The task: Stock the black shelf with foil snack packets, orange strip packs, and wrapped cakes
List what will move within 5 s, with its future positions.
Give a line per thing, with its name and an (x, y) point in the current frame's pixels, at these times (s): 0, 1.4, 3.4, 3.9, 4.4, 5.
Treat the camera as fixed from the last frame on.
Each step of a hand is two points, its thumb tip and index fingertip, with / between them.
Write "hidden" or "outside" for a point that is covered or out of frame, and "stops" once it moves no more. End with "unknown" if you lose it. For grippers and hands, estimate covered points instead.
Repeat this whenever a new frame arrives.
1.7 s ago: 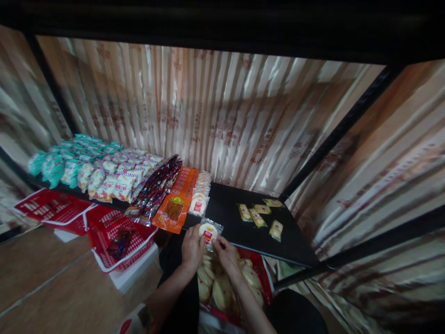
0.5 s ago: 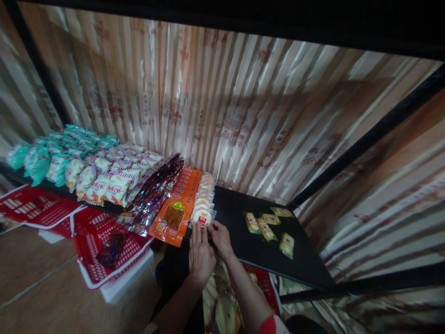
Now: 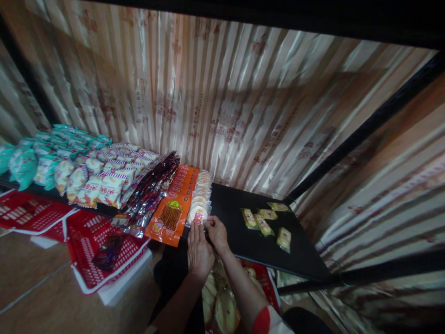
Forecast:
round white rice cake packet with red label: hidden hidden (262, 304) (243, 303) (227, 284) (211, 268)
left hand: (203, 244)/(201, 225) (242, 302)/(248, 295) (255, 294)/(255, 294) (243, 284)/(242, 286) (219, 273)/(218, 270) (202, 262)/(206, 257)
right hand: (206, 220)/(206, 221) (260, 309)/(257, 294) (260, 310)/(257, 292) (251, 297)/(245, 287) (238, 280)/(229, 272) (222, 271)/(216, 265)

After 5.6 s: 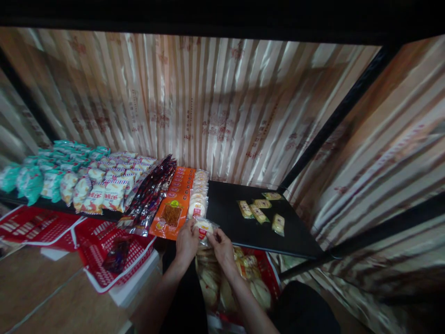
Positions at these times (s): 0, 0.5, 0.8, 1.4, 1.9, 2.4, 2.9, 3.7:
round white rice cake packet with red label: (204, 229) (199, 220) (198, 218) (199, 214) (199, 211) (199, 209) stops
left hand: (195, 228)/(196, 220) (195, 226)/(192, 213) (195, 227)/(197, 217) (195, 224)/(197, 216) (195, 219)/(196, 214) (195, 216)/(196, 211) (197, 216)/(197, 211) (197, 221)/(199, 213)
right hand: (208, 232)/(208, 233) (204, 220)/(203, 223) (203, 219)/(203, 221) (204, 220)/(203, 218) (204, 216)/(203, 213) stops

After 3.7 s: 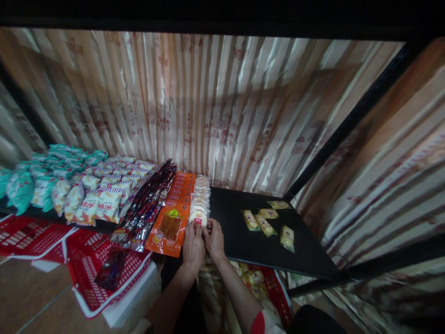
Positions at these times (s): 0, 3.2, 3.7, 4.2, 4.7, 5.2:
round white rice cake packet with red label: hidden (262, 290) (264, 279) (238, 262) (216, 246) (202, 231)
left hand: (198, 234)/(199, 225) (285, 330)/(284, 313) (257, 289)/(256, 273) (229, 269)/(225, 254) (207, 257)/(206, 245) (202, 258)/(201, 236)
right hand: (205, 227)/(206, 221) (287, 297)/(262, 294) unknown

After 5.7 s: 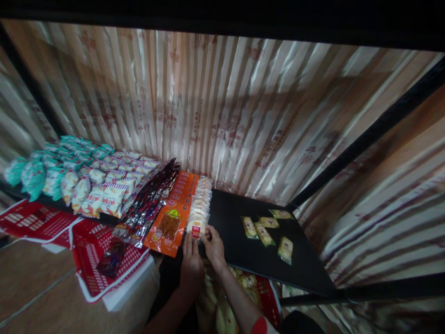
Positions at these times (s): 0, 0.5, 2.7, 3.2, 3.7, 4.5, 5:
round white rice cake packet with red label: hidden hidden (247, 312) (251, 322) (246, 312) (242, 293) (242, 258)
left hand: (194, 255)/(197, 237) (194, 250)/(196, 235) (241, 329)/(245, 319) (250, 322)/(255, 317) (248, 309)/(249, 295) (236, 281)/(236, 280) (237, 256)/(237, 251)

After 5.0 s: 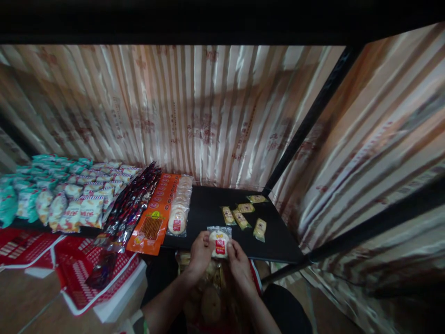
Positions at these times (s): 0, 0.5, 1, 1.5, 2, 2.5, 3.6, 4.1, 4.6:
round white rice cake packet with red label: (220, 243) (212, 219) (209, 201) (205, 192) (201, 185) stops
left hand: (213, 242)/(213, 237) (207, 221)/(203, 211) (208, 204)/(202, 199) (206, 195)/(203, 193) (204, 188)/(204, 187) (205, 186)/(206, 184) unknown
right hand: (229, 243)/(224, 240) (220, 221)/(218, 221) (214, 206)/(213, 206) (211, 194)/(209, 196) (207, 187)/(207, 188) (205, 188)/(206, 185) unknown

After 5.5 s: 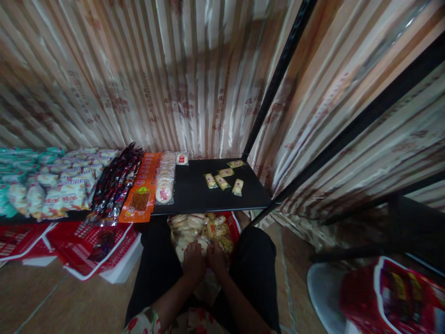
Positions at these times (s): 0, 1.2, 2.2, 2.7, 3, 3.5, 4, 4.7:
round white rice cake packet with red label: hidden (200, 242) (196, 233) (194, 223) (194, 214) (194, 199) (191, 187) (189, 172)
left hand: (200, 254)/(201, 248) (198, 246)/(200, 239) (195, 232)/(196, 229) unknown
right hand: (212, 246)/(208, 240) (204, 239)/(200, 238) unknown

